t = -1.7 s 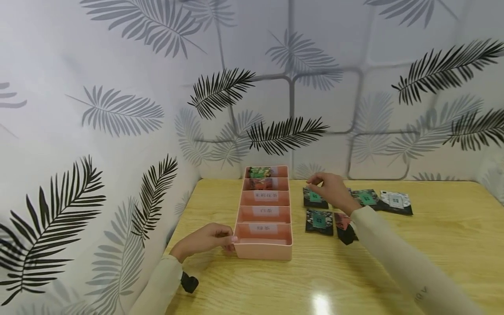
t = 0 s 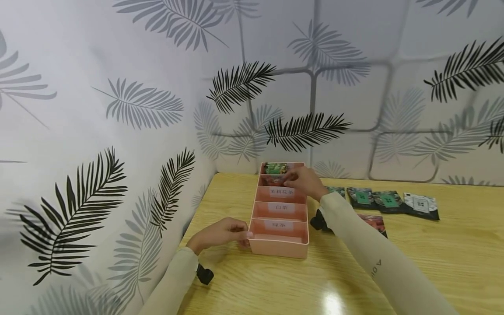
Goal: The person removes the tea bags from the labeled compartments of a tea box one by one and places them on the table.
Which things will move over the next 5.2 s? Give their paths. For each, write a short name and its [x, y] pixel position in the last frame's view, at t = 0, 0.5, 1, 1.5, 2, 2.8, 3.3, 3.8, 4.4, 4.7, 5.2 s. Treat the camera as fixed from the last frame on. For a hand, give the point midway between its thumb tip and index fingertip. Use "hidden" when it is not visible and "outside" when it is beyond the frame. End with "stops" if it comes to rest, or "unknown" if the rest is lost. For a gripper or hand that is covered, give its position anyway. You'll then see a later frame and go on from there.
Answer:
red tea bag: [276, 180] [277, 180] [285, 176] [291, 169] [306, 172] [328, 183] [351, 193] [377, 205] [410, 223] [415, 229] [410, 232]
right hand: [282, 179] [285, 175] [292, 169] [300, 163] [314, 165] [335, 174] [357, 184] [382, 195] [412, 207] [416, 213] [408, 217]

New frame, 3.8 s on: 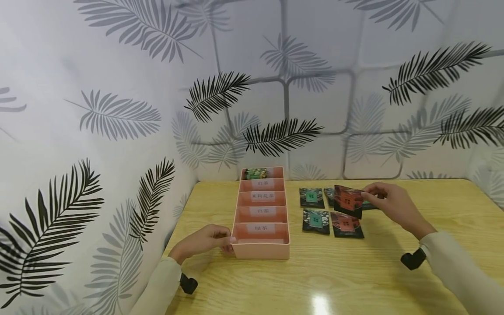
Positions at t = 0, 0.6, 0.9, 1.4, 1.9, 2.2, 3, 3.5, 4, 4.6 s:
red tea bag: [348, 201] [379, 215] [383, 221] [380, 225] stops
right hand: [354, 192] [381, 202] [385, 206] [379, 211] [377, 212] [377, 209] [360, 196] [339, 185] [314, 179] [281, 172]

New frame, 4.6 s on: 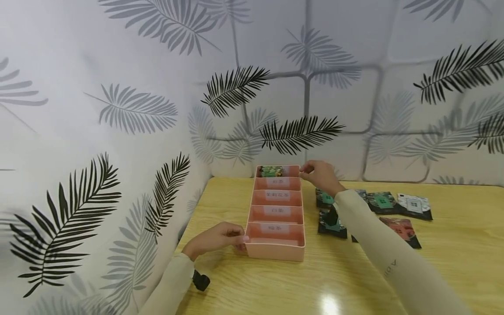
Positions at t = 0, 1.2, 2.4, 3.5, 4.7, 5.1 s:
green tea bag: [272, 171] [271, 172] [274, 169] [296, 167] [343, 186] [360, 194]
right hand: [297, 172] [275, 170] [281, 164] [304, 159] [349, 176] [365, 182]

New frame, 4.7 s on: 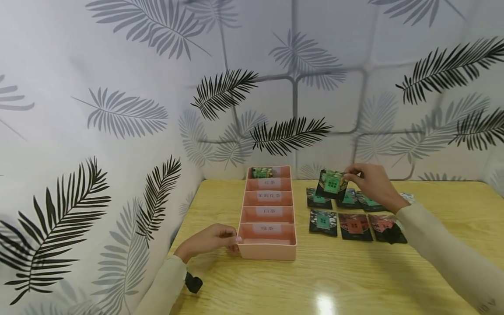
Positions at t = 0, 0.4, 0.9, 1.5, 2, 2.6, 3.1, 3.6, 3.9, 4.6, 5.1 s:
green tea bag: [332, 185] [348, 192] [373, 199] [407, 213] [426, 224] [425, 229] stops
right hand: [338, 175] [353, 181] [377, 187] [407, 198] [425, 206] [419, 213] [421, 215] [408, 203] [388, 194] [346, 179] [315, 175]

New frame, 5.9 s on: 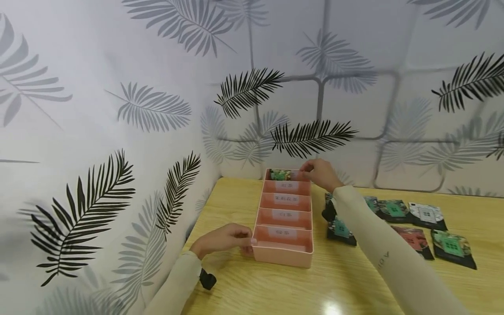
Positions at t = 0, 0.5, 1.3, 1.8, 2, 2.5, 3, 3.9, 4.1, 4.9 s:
green tea bag: [280, 175] [280, 175] [278, 175] [277, 176] [278, 176] [282, 173] [293, 170] [308, 171] [313, 174] [332, 189]
right hand: [298, 171] [286, 170] [284, 173] [283, 175] [283, 175] [286, 171] [297, 163] [314, 162] [319, 165] [337, 178]

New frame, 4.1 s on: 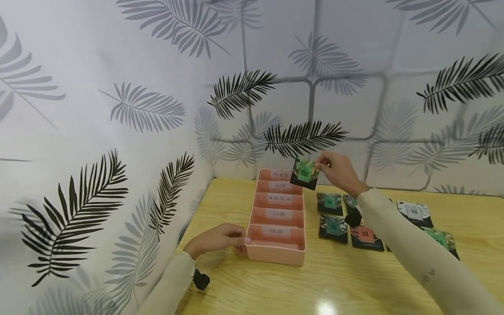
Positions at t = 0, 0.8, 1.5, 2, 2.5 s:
green tea bag: [305, 173] [322, 188] [333, 203] [337, 220] [337, 235]
right hand: [311, 165] [328, 177] [339, 192] [344, 205] [344, 222]

